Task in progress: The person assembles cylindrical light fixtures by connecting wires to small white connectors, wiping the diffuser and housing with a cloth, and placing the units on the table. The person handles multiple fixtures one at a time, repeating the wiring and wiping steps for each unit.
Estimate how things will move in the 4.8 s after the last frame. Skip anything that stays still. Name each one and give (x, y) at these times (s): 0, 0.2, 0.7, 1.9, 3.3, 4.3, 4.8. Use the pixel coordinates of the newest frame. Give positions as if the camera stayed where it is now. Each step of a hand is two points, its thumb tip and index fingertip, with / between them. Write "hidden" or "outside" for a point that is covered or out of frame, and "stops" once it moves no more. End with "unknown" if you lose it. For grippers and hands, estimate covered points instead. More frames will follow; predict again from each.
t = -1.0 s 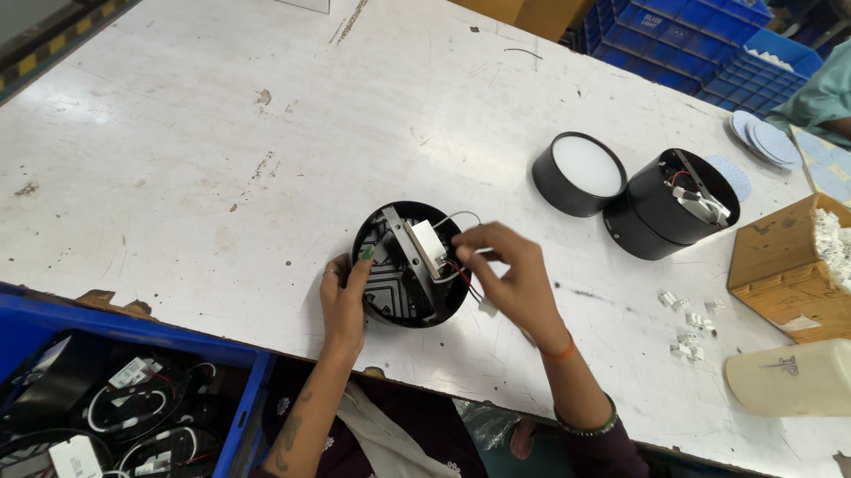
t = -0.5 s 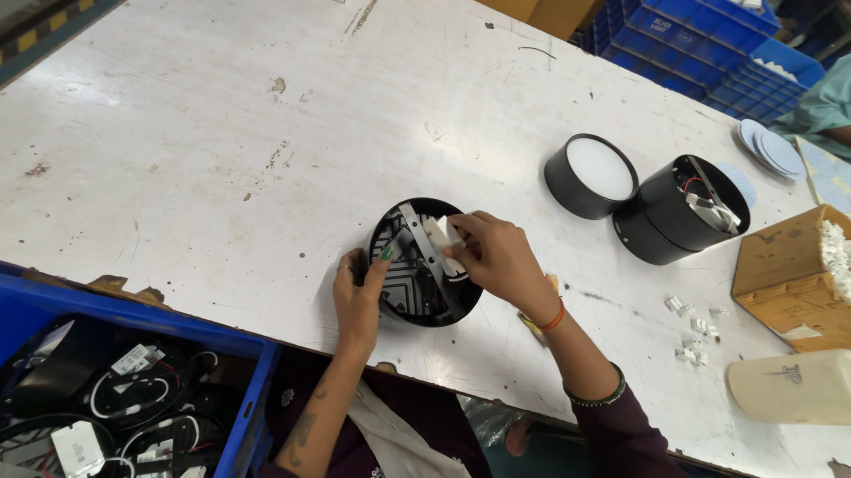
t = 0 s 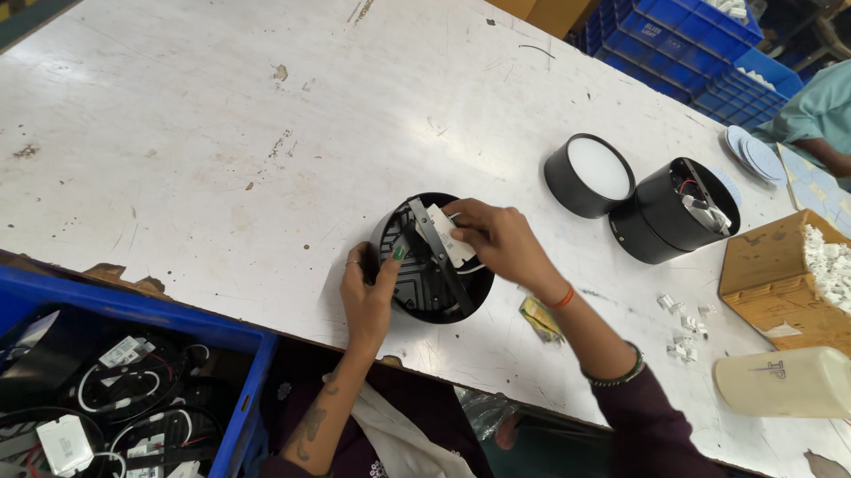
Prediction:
black round light housing with white driver and wires: (433, 258) (431, 258) (425, 255) (441, 257) (443, 253) (559, 184) (635, 157)
left hand: (396, 253)/(385, 248) (396, 255)/(386, 247) (396, 251)/(386, 250) (397, 248)/(392, 252) (401, 246)/(394, 255) (504, 162)/(496, 164) (608, 131)/(582, 147)
right hand: (452, 234)/(446, 213) (453, 232)/(437, 219) (461, 251)/(450, 226) (472, 199)/(464, 161) (458, 262)/(461, 213) (506, 280)/(508, 257) (506, 283)/(503, 264)

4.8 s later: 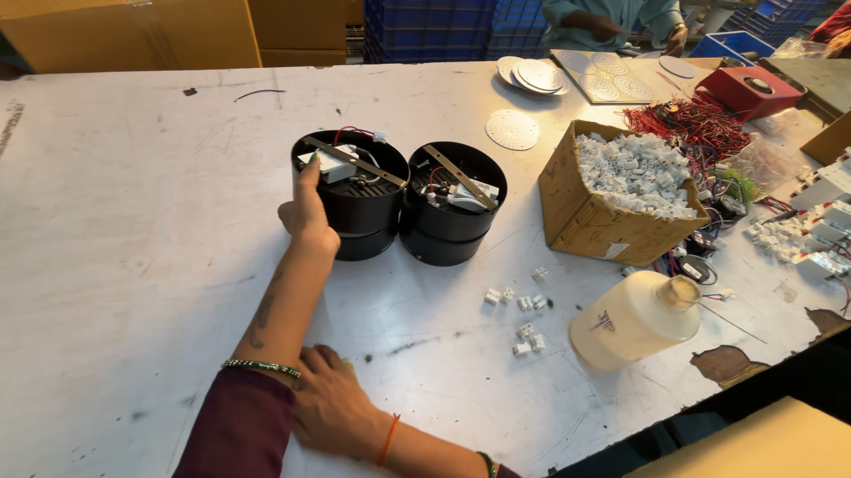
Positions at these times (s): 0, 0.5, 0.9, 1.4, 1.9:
left hand: (314, 162)/(318, 183) (314, 176)/(297, 196) (317, 196)/(296, 193) (294, 195)/(265, 197) unknown
right hand: (282, 415)/(271, 390) (278, 410)/(278, 386) (273, 415)/(273, 385) (275, 412)/(265, 375) (297, 395)/(279, 367)

